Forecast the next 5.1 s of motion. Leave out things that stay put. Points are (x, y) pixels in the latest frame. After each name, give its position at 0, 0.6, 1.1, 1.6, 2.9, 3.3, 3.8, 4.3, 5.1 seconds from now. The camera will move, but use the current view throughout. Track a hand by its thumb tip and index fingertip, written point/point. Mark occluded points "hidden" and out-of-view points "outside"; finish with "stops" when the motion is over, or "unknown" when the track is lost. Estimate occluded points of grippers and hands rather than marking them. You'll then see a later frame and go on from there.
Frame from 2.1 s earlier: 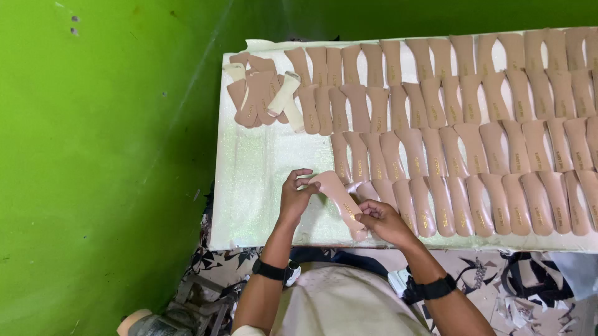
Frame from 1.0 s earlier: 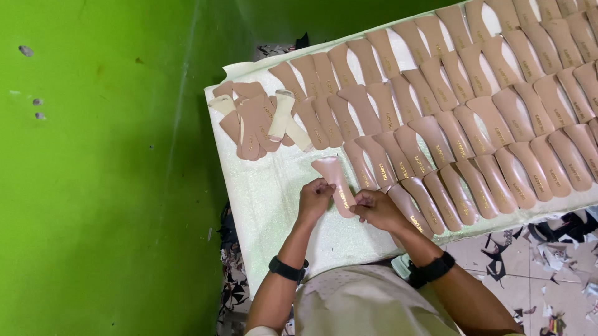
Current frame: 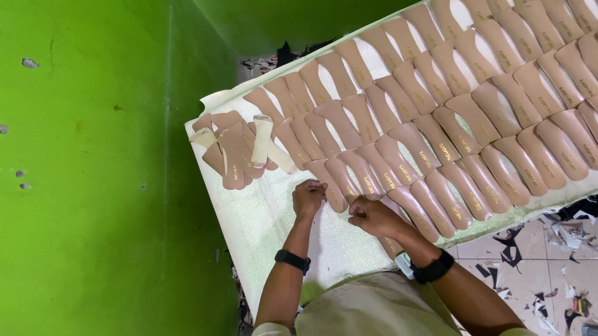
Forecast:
tan insole with gold lettering: hidden hidden hidden hidden (229, 174) (215, 189) (222, 186) (298, 193) (343, 223)
tan insole with cream underside: (262, 141) (262, 141) (262, 141) (262, 141) (236, 166) (222, 130) (220, 144) stops
tan insole with cream underside: (280, 157) (280, 157) (280, 157) (280, 157) (237, 171) (222, 134) hidden hidden hidden
left hand: (326, 185)/(323, 188) (326, 186)/(323, 191) (292, 174)/(288, 176) (273, 160)/(261, 149) (230, 182)/(229, 180) (213, 206)/(219, 201) (219, 204)/(225, 197) (287, 215)/(287, 211) (334, 219)/(333, 226)
right hand: (350, 221)/(354, 214) (350, 219)/(353, 213) (356, 218)/(358, 213) (380, 213)/(377, 209) (242, 171)/(238, 164) (228, 137)/(228, 128) (228, 179)/(234, 187) (303, 202)/(313, 207) (371, 249)/(370, 243)

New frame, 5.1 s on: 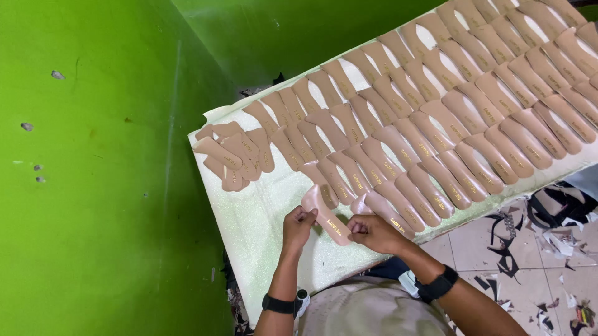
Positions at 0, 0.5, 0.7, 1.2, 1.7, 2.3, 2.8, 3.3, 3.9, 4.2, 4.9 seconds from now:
tan insole with gold lettering: (325, 217) (334, 215) (333, 216) (337, 218) (339, 216) (342, 218) (342, 220) (340, 219) (349, 227) stops
left hand: (316, 211)/(315, 218) (328, 215)/(327, 215) (327, 215)/(327, 213) (331, 220)/(331, 215) (333, 216)/(333, 213) (336, 217)/(335, 218) (337, 217)/(333, 220) (338, 219)/(329, 221) (327, 213)/(326, 217) (286, 226)/(290, 224) (237, 239)/(231, 239)
right hand: (350, 239)/(350, 234) (355, 251)/(351, 242) (354, 249)/(349, 241) (355, 248)/(351, 240) (354, 249)/(351, 239) (353, 249)/(349, 237) (350, 249)/(349, 239) (351, 247)/(349, 239) (370, 247)/(365, 237) (380, 233)/(376, 226) (301, 217)/(298, 215)

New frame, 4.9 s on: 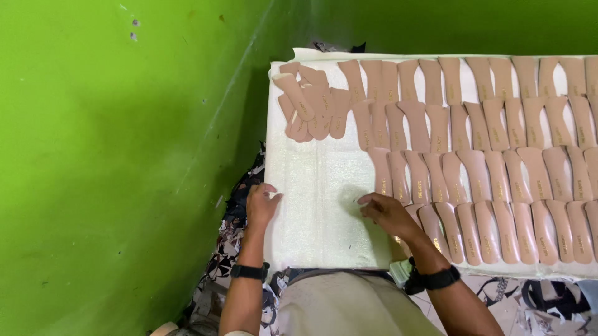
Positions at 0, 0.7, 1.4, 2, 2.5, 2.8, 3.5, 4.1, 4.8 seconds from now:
tan insole with gold lettering: (339, 112) (339, 112) (344, 119) (357, 125) (329, 164) (369, 161) (366, 219) (356, 205) (390, 231)
tan insole with gold lettering: hidden hidden hidden (344, 143) (318, 191) (312, 166) (311, 117) (317, 115) (317, 115)
left hand: (280, 195)/(274, 193) (287, 203)/(270, 200) (289, 207)/(271, 205) (289, 204)/(274, 203) (319, 187)/(321, 186) (307, 179)/(306, 180) (303, 127)/(288, 117) (349, 193)/(351, 193) (387, 223)/(379, 201)
right hand: (364, 209)/(359, 204) (338, 139)/(350, 136) (335, 141)/(345, 143) (351, 145)/(351, 150) (331, 188)/(325, 187) (370, 179)/(363, 173) (381, 228)/(390, 230) (371, 223)/(374, 222) (400, 257)/(401, 256)

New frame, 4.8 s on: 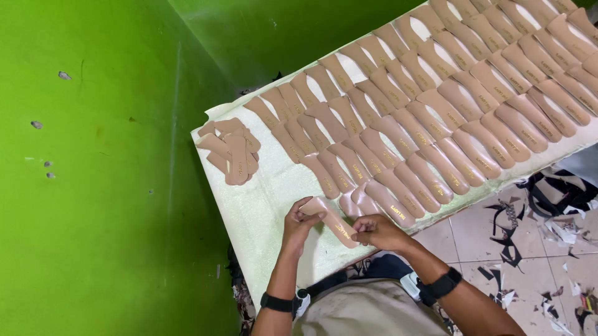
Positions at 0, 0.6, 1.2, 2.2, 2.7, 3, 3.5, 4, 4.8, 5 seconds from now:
tan insole with gold lettering: (332, 220) (356, 227) (348, 216) (335, 215) (341, 218) (342, 219) (342, 219) (337, 220) stops
left hand: (324, 215)/(313, 199) (346, 217)/(345, 214) (345, 217)/(338, 210) (332, 218)/(327, 215) (340, 220)/(333, 218) (334, 219)/(334, 221) (334, 216)/(325, 213) (330, 221)/(323, 215) (247, 247)/(244, 245) (255, 250)/(250, 247)
right hand: (353, 238)/(354, 237) (375, 243)/(374, 241) (381, 234)/(379, 231) (394, 219)/(390, 218) (394, 219)/(390, 218) (393, 219)/(389, 218) (393, 220)/(391, 219) (383, 216)/(380, 214) (269, 183)/(270, 185) (256, 172)/(256, 174)

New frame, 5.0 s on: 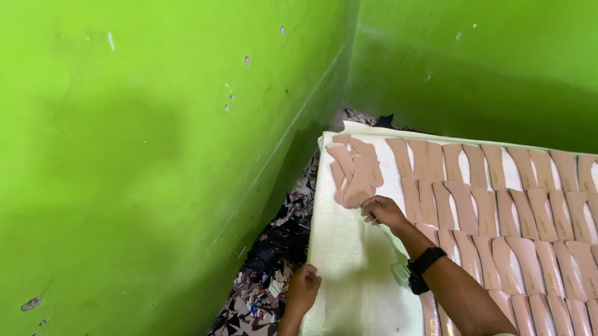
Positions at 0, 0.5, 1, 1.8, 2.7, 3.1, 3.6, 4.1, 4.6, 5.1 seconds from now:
tan insole with gold lettering: (360, 183) (360, 178) (362, 182) (365, 212) (348, 264) (369, 278) (415, 292) (429, 296) (407, 282) (415, 311)
left hand: (320, 277)/(315, 269) (319, 285)/(316, 275) (319, 289)/(315, 282) (313, 288)/(308, 282) (329, 246)/(334, 244) (351, 256)/(350, 246) (405, 286)/(404, 272) (423, 293)/(416, 293) (401, 285)/(397, 277) (412, 313)/(406, 307)
right hand: (368, 206)/(365, 207) (346, 197)/(372, 191) (350, 194)/(374, 192) (365, 221)/(371, 223) (366, 282)/(364, 277) (387, 300)/(384, 295) (423, 324)/(421, 320) outside outside outside/(461, 335)

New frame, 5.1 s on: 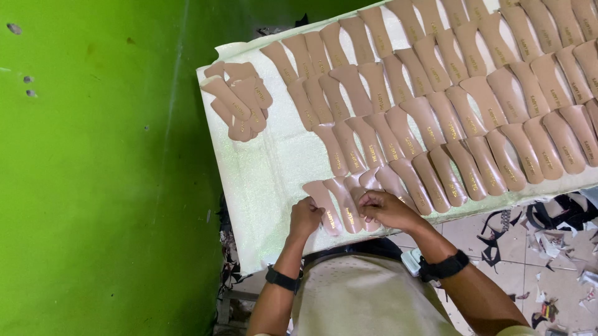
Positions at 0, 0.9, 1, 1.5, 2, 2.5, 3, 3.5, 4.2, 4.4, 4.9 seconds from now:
tan insole with cream underside: (226, 97) (226, 97) (226, 97) (226, 97) (229, 104) (224, 107) (231, 180) (285, 208) (316, 189) (321, 188) (325, 179)
left hand: (323, 210)/(318, 208) (317, 207)/(311, 213) (303, 201)/(299, 205) (264, 209)/(264, 209) (257, 231)/(256, 231) (240, 227)/(239, 225) (227, 184)/(230, 175) (269, 182)/(276, 178) (304, 184)/(267, 161) (309, 186)/(285, 168) (316, 179)/(314, 176)
right hand: (362, 212)/(360, 209) (348, 198)/(345, 194) (341, 189)/(339, 186) (261, 138)/(264, 140) (246, 119)/(255, 104) (243, 128)/(249, 123) (256, 192)/(258, 189) (303, 225)/(307, 221) (331, 211)/(330, 211) (333, 209)/(333, 210) (336, 204)/(336, 207)

